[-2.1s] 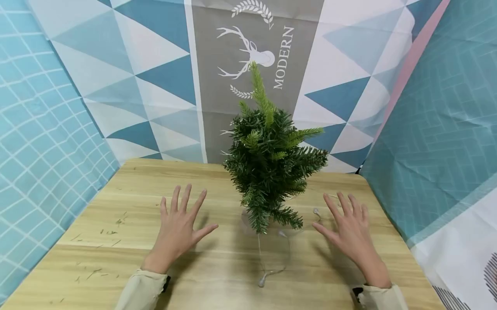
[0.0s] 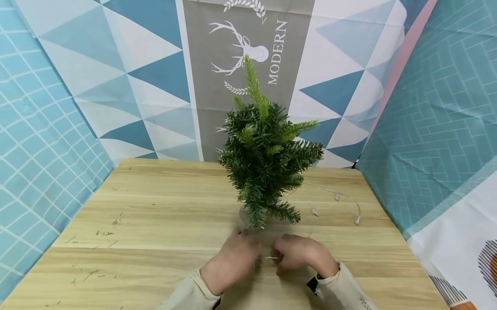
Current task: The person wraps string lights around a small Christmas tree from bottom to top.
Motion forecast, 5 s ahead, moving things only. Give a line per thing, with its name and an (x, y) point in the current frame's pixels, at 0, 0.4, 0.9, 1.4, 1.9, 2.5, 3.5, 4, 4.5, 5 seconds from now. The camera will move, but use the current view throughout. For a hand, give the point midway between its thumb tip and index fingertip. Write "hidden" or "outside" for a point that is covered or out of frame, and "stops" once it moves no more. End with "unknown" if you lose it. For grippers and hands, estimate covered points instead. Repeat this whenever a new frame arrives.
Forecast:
string lights with small globe bulbs: (272, 257) (289, 241) (310, 236) (314, 202) (321, 199) (318, 193) (321, 180) (325, 150) (301, 191) (301, 211)
left hand: (248, 258) (242, 246) (249, 233) (238, 225) (235, 221) (238, 224) (238, 225) (237, 227) (240, 229) (240, 230)
right hand: (277, 270) (291, 253) (309, 246) (314, 202) (334, 180) (330, 177) (359, 160) (351, 120) unknown

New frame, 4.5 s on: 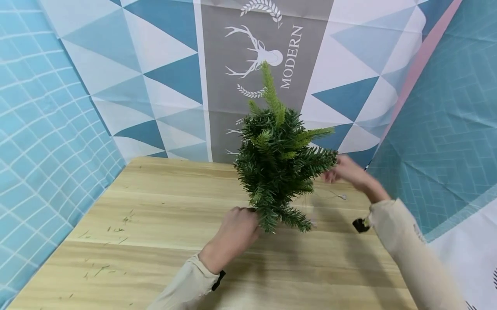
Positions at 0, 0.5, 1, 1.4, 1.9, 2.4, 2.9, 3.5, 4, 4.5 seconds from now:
string lights with small globe bulbs: (312, 196) (311, 216) (334, 202) (353, 189) (345, 155) (345, 113) (331, 98) (307, 80) (306, 79) (291, 90)
left hand: (249, 231) (250, 232) (249, 230) (246, 230) (246, 230) (239, 220) (214, 188) (240, 95) (266, 108) (241, 81)

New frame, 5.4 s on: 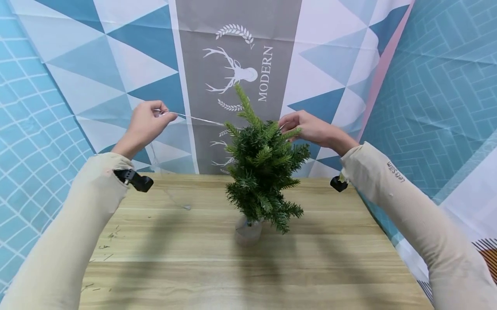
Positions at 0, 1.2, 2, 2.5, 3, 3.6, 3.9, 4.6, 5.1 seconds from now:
string lights with small globe bulbs: (186, 119) (163, 151) (165, 183) (185, 196) (189, 209) (204, 216) (221, 229) (270, 239) (299, 225)
left hand: (165, 116) (151, 155) (161, 170) (186, 175) (184, 175) (187, 184) (199, 199) (222, 212) (249, 223)
right hand: (278, 130) (324, 173) (209, 216) (181, 234) (199, 247) (212, 237) (222, 241) (272, 236) (302, 221)

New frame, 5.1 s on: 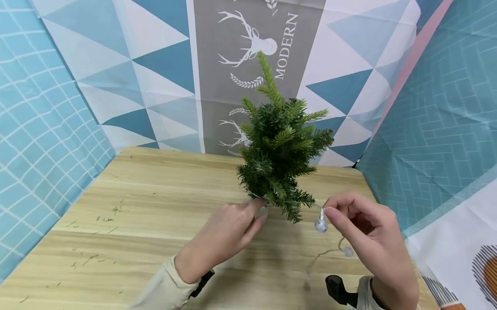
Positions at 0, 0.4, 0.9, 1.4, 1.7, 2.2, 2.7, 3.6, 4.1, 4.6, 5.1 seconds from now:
string lights with small globe bulbs: (318, 220) (320, 234) (337, 212) (329, 223) (328, 211) (321, 206) (322, 197) (302, 192) (297, 194) (289, 194) (285, 194)
left hand: (261, 212) (261, 212) (257, 198) (256, 197) (257, 194) (259, 193) (257, 193) (259, 192) (260, 194) (262, 197) (248, 192)
right hand: (325, 217) (331, 227) (357, 216) (369, 237) (366, 213) (379, 224) (360, 198) (356, 165) (356, 155) (343, 126) (324, 94)

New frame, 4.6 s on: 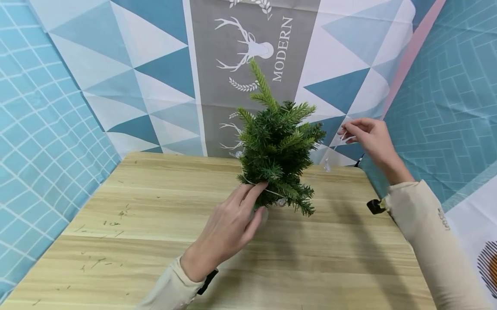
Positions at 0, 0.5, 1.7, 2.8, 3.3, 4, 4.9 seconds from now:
string lights with small globe bulbs: (289, 194) (286, 194) (278, 186) (262, 184) (248, 173) (247, 173) (254, 166)
left hand: (261, 197) (247, 192) (257, 80) (201, 119) (210, 157) (242, 169) (255, 181)
right hand: (341, 125) (321, 95) (290, 51) (320, 86) (325, 174) (245, 196) (275, 182)

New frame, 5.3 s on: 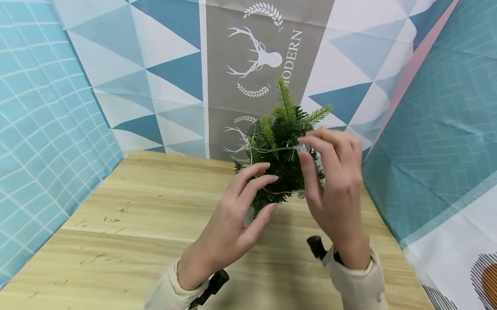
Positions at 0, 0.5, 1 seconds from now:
right hand: (297, 146) (300, 103) unknown

